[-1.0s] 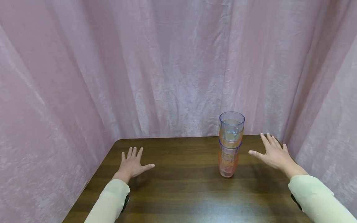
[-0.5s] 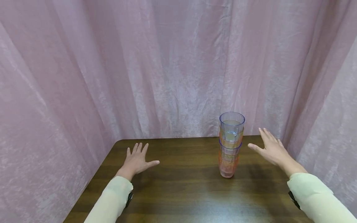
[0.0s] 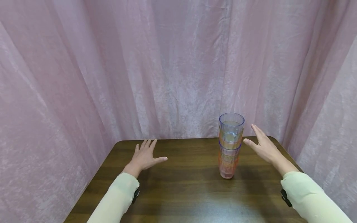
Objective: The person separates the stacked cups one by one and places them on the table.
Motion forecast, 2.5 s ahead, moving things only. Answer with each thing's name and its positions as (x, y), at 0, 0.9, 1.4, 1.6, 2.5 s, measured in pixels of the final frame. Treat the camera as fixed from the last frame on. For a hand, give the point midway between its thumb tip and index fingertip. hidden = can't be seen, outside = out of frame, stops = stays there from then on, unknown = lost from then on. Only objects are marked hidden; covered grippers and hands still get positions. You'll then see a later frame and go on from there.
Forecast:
left hand: (160, 148) (181, 138) (195, 131) (201, 127) (220, 120)
right hand: (246, 131) (233, 131) (232, 132) (233, 132) (230, 131)

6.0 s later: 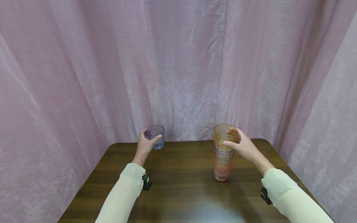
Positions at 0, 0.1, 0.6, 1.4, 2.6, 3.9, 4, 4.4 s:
clear blue plastic cup: (156, 136) (155, 138) (146, 147) (139, 157) (139, 162) stops
left hand: (153, 132) (151, 134) (141, 142) (134, 152) (132, 153) (150, 130) (154, 128) (169, 127)

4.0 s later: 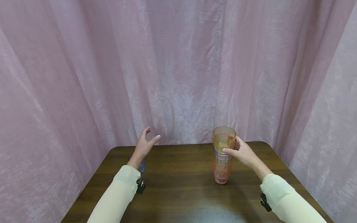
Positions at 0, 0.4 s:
left hand: (154, 130) (168, 129)

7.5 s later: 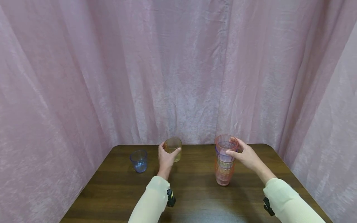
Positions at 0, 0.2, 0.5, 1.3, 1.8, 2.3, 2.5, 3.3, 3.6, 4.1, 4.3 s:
clear yellow plastic cup: (173, 149) (171, 151) (168, 153) (165, 159) stops
left hand: (171, 145) (169, 146) (165, 149) (162, 155) (162, 156) (162, 153) (162, 151) (168, 138) (174, 133) (189, 130) (195, 130)

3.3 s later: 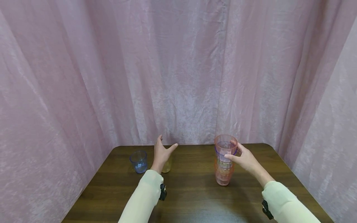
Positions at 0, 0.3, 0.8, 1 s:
left hand: (168, 139) (174, 134) (188, 130) (194, 130)

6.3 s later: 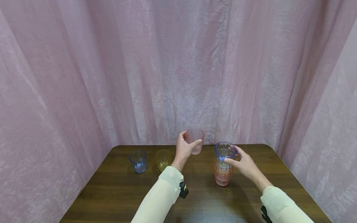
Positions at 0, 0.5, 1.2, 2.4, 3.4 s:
clear pink plastic cup: (195, 141) (195, 149) (192, 158) (191, 162) (191, 162)
left hand: (192, 135) (192, 144) (190, 153) (188, 156) (191, 139)

